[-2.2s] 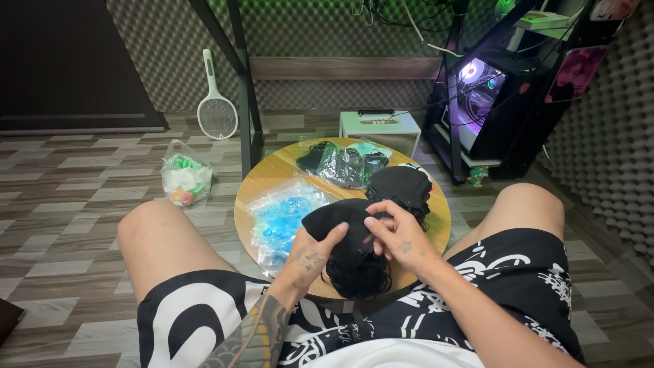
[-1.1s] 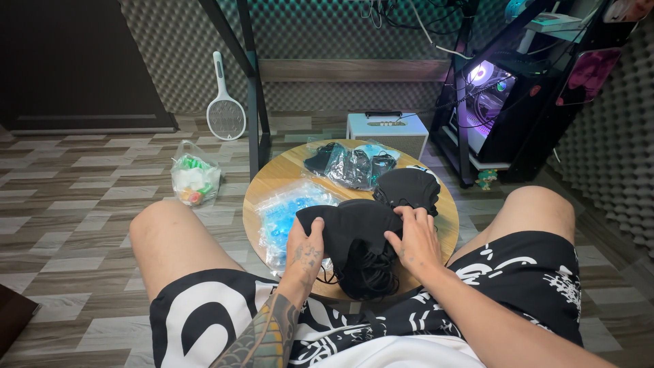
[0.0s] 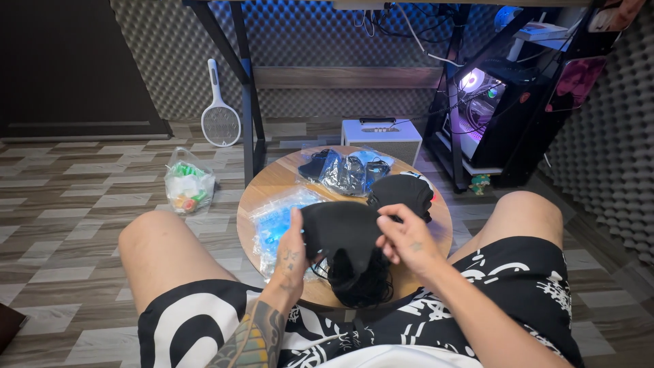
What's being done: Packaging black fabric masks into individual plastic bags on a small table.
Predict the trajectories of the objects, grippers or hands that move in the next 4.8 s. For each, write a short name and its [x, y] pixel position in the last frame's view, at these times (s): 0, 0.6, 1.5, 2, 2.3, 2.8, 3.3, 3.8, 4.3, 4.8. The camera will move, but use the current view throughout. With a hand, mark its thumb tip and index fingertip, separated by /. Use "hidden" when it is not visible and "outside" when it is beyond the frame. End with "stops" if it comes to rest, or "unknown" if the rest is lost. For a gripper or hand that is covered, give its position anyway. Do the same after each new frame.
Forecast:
stack of black fabric masks: [319, 227] [342, 232] [327, 229] [323, 228] [310, 227] [327, 232] [344, 235] [356, 236] [343, 233] [323, 224]
black fabric mask: hidden hidden [372, 231] [370, 224] [383, 201] [349, 236] hidden hidden hidden hidden
left hand: [296, 202]/[308, 219] [342, 222]/[346, 226] [321, 223]/[324, 226] [314, 224]/[310, 222] [301, 222]/[297, 222] [341, 223]/[346, 229] [327, 221]/[329, 214] [322, 215]/[332, 210] [345, 224]/[345, 231] [316, 225]/[320, 230]
right hand: [380, 219]/[379, 212] [376, 226]/[371, 226] [386, 232]/[397, 216] [393, 230]/[401, 226] [410, 208]/[412, 207] [376, 225]/[376, 217] [375, 221]/[369, 222] [381, 216]/[369, 215] [378, 208]/[367, 206] [381, 240]/[390, 219]

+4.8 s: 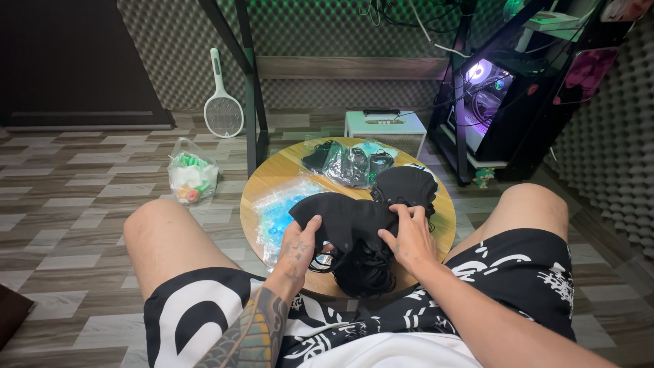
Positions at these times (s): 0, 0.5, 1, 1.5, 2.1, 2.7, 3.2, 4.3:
stack of black fabric masks: [325, 217] [321, 215] [308, 209] [331, 213] [349, 180] [337, 176] [334, 183] [322, 195]
black fabric mask: [372, 223] [371, 221] [390, 192] [344, 215] hidden hidden hidden hidden
black fabric mask: hidden hidden hidden hidden hidden [373, 227] [373, 227] [394, 162]
left hand: [318, 217]/[322, 222] [314, 215]/[317, 220] [301, 210]/[305, 217] [322, 200]/[336, 215] [339, 162]/[343, 171] [333, 156]/[340, 169] [329, 170]/[335, 175] [309, 182]/[312, 181]
right hand: [383, 233]/[392, 212] [392, 222]/[399, 218] [415, 198]/[416, 197] [373, 216]/[374, 205] [380, 170]/[383, 164] [368, 169]/[363, 175] [382, 200]/[390, 191] [423, 177]/[426, 176]

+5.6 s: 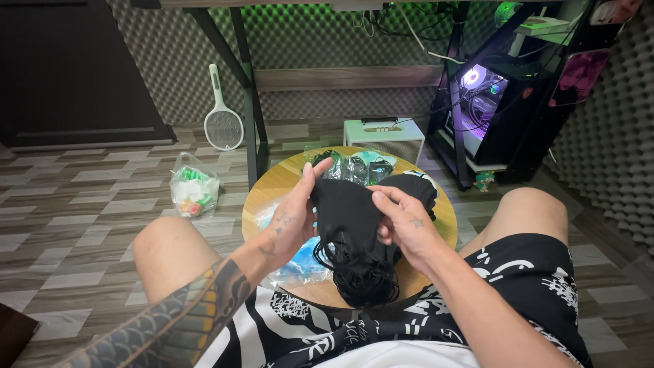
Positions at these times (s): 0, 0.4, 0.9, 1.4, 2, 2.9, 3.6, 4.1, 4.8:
stack of black fabric masks: [346, 210] [348, 217] [338, 215] [332, 213] [318, 209] [342, 209] [358, 210] [350, 207] [338, 210]
black fabric mask: [371, 237] [371, 237] [371, 237] [371, 236] [383, 200] hidden hidden hidden hidden
left hand: [309, 166]/[329, 164] [327, 181]/[337, 190] [335, 209]/[338, 214] [330, 208]/[334, 210] [314, 204]/[317, 208] [334, 187]/[345, 203] [320, 174]/[337, 174] [342, 198]/[333, 190] [335, 206]/[338, 211]
right hand: [375, 194]/[367, 194] [373, 202]/[369, 197] [375, 219]/[387, 206] [388, 227]/[394, 219] [410, 193]/[412, 192] [365, 198]/[367, 186] [380, 187]/[369, 184] [376, 185]/[367, 179] [385, 242]/[395, 226]

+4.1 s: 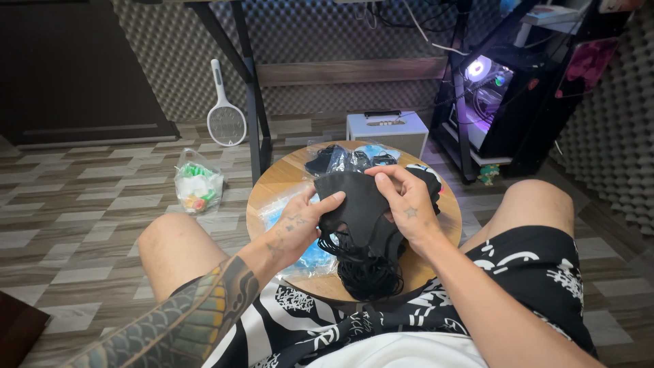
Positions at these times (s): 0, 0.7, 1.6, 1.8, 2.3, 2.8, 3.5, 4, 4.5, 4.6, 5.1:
stack of black fabric masks: [354, 201] [342, 204] [324, 198] [322, 198] [344, 199] [355, 202] [357, 208] [338, 200] [336, 201] [336, 201] [315, 197]
black fabric mask: hidden [379, 232] [396, 199] [386, 185] [351, 198] hidden hidden hidden hidden hidden hidden
black fabric mask: hidden hidden hidden hidden hidden hidden hidden [378, 225] [378, 225] [382, 226] [382, 182]
left hand: [346, 192]/[336, 184] [338, 200]/[342, 205] [320, 193]/[322, 199] [317, 192]/[319, 198] [339, 181]/[351, 199] [347, 188]/[351, 191] [336, 180]/[346, 188] [335, 198]/[338, 206] [334, 201]/[337, 208] [334, 201]/[337, 209] [311, 194]/[312, 204]
right hand: [380, 178]/[370, 173] [389, 236]/[399, 220] [423, 192]/[428, 192] [411, 183]/[412, 181] [381, 188]/[381, 189] [382, 181]/[375, 181] [381, 189]/[372, 183] [384, 224]/[395, 211] [390, 236]/[409, 211] [394, 231]/[412, 211] [410, 183]/[412, 182]

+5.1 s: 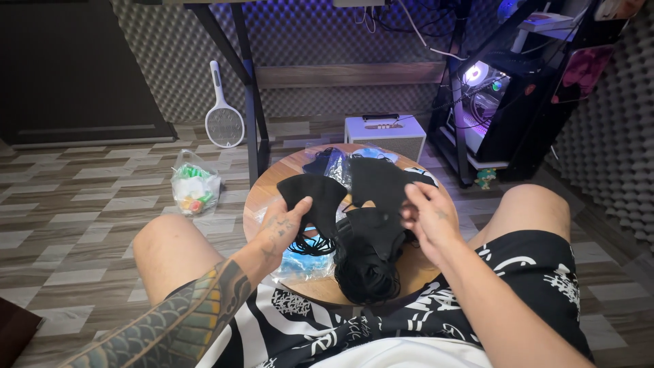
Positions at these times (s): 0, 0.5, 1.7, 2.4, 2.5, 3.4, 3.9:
stack of black fabric masks: [314, 199] [328, 201] [356, 209] [324, 204] [325, 205] [322, 202] [356, 203]
black fabric mask: [381, 185] [344, 198] hidden hidden hidden hidden hidden
black fabric mask: [370, 231] [370, 231] [370, 231] [370, 231] [376, 228] [343, 202] hidden
left hand: [310, 196]/[311, 206] [342, 200]/[343, 208] [334, 171]/[354, 187] [323, 200]/[322, 208] [324, 200]/[323, 208] [328, 183]/[341, 214] [355, 184]/[347, 195]
right hand: [409, 186]/[411, 185] [373, 189]/[375, 187] [377, 184]/[368, 182] [393, 233]/[407, 218] [397, 230]/[410, 219] [368, 191]/[371, 187] [363, 190]/[376, 202]

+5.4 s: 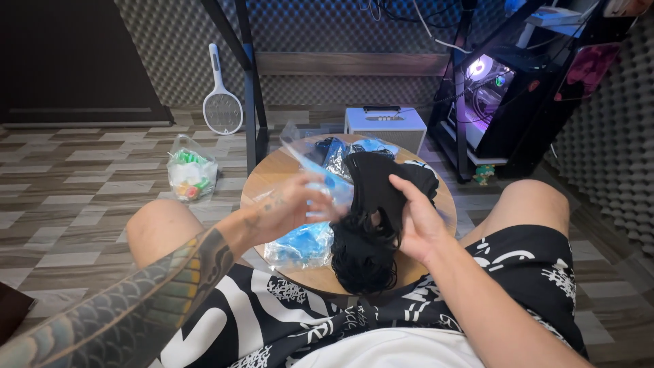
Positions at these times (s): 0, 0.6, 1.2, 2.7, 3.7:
stack of black fabric masks: [375, 187] [377, 196] [382, 204] [367, 209] [371, 206]
clear plastic bag: [319, 174] [313, 178] [338, 175] [362, 205] [374, 204]
left hand: [336, 200]/[335, 183] [298, 167]/[294, 158] [320, 181]/[320, 149] [354, 203]/[382, 152] [366, 185]/[355, 182]
right hand: [384, 175]/[373, 187] [376, 184]/[383, 186] [378, 197]/[385, 192] [380, 203]/[368, 202] [379, 200]/[369, 192]

